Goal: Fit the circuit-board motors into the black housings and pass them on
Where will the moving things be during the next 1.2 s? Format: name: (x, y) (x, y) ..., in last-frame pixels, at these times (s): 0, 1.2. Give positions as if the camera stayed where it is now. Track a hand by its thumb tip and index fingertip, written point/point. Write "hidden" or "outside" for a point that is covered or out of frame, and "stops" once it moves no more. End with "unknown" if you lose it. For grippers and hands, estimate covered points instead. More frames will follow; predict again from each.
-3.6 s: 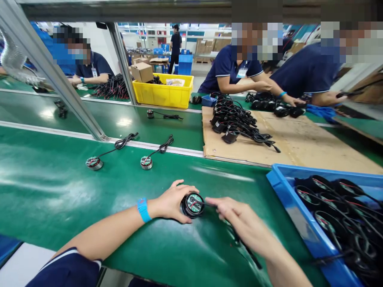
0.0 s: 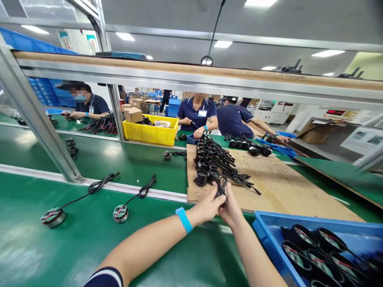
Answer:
circuit-board motor with cable: (168, 155) (178, 149)
right hand: (218, 180)/(213, 181) (211, 191)/(215, 187)

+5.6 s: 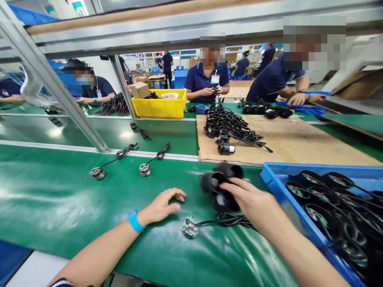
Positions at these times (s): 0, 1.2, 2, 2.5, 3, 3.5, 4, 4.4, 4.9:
circuit-board motor with cable: (190, 228) (211, 208) (204, 193) (201, 198) (228, 214) (236, 203) (243, 193) (248, 187) (248, 187)
round black housing: (223, 201) (203, 190) (199, 196) (198, 201) (221, 211) (231, 202) (240, 195) (247, 189) (248, 190)
round black housing: (209, 183) (193, 176) stops
round black housing: (234, 175) (213, 178) stops
round black housing: (221, 170) (198, 162) stops
circuit-board motor with cable: (135, 127) (135, 127) (135, 127) (135, 127) (135, 127) (135, 127) (165, 121) (178, 118) (169, 132)
left hand: (183, 209)/(185, 198) (191, 204)/(195, 180) (208, 213)/(208, 190) (203, 220)/(203, 189) (170, 147)/(169, 143) (176, 132)/(176, 127) (170, 129)/(171, 121) (171, 124)/(168, 122) (163, 142)/(161, 137)
right hand: (225, 190)/(214, 184) (212, 216)/(217, 202) (207, 200)/(209, 190) (219, 203)/(214, 188) (215, 219)/(221, 196) unknown

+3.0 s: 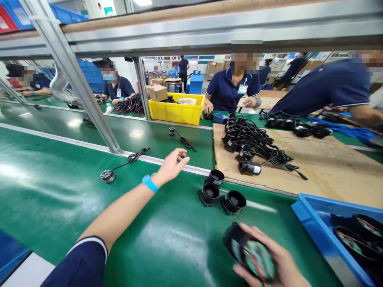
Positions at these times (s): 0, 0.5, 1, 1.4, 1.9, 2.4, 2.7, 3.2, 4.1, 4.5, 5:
circuit-board motor with cable: (259, 259) (268, 244) (276, 231) (281, 222) (283, 224) (296, 233) (288, 229) (271, 224) stops
round black housing: (248, 251) (261, 240) (271, 231) (279, 225) (282, 227) (295, 236) (287, 232) (271, 227) stops
circuit-board motor with cable: (172, 131) (172, 131) (186, 129) (194, 128) (188, 146) (166, 192) (163, 193) (162, 195) (162, 195) (162, 195) (170, 220)
left hand: (187, 158)/(186, 152) (192, 139)/(192, 134) (185, 134)/(187, 126) (187, 130)/(184, 127) (180, 151)/(178, 145) (165, 196)/(161, 181) (163, 199)/(159, 182) (164, 201)/(161, 179) (165, 209)/(163, 180) (166, 209)/(166, 182) (171, 239)/(173, 209)

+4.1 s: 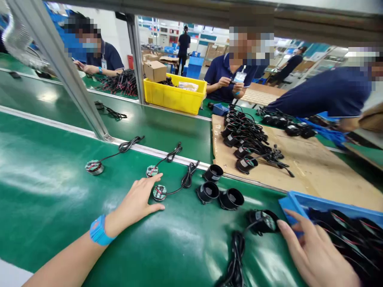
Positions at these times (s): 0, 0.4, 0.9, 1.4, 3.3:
circuit-board motor with cable: (159, 192) (159, 192) (168, 217) (173, 229) (241, 218)
left hand: (163, 206)/(162, 176) (164, 206)/(165, 178) (169, 238)/(172, 206) (167, 242)/(167, 221) (206, 220)/(210, 183)

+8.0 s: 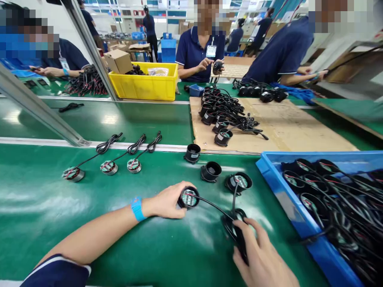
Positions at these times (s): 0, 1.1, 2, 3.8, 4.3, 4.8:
circuit-board motor with cable: (241, 182) (240, 153) (223, 135) hidden hidden hidden
round black housing: (239, 183) (239, 154) (222, 137) hidden hidden hidden
round black housing: (189, 199) (230, 176) (203, 134) hidden hidden hidden
circuit-board motor with cable: (190, 197) (230, 174) (203, 132) hidden hidden hidden
circuit-board motor with cable: (134, 166) (134, 166) hidden (146, 178) (182, 226) (185, 232)
left hand: (186, 212)/(197, 190) (227, 199)/(246, 173) (207, 141)/(202, 123) (157, 190)/(149, 173) (187, 253)/(188, 221) (190, 255)/(188, 225)

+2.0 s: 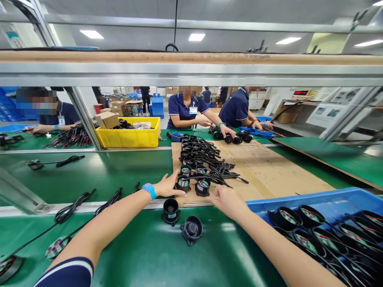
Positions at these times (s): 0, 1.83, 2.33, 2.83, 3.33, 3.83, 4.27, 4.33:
circuit-board motor with cable: hidden (113, 256) outside outside outside outside outside outside
left hand: (187, 194)/(183, 171) (122, 282)/(117, 250) outside outside outside outside outside outside
right hand: (210, 194)/(216, 188) outside outside outside outside outside outside outside

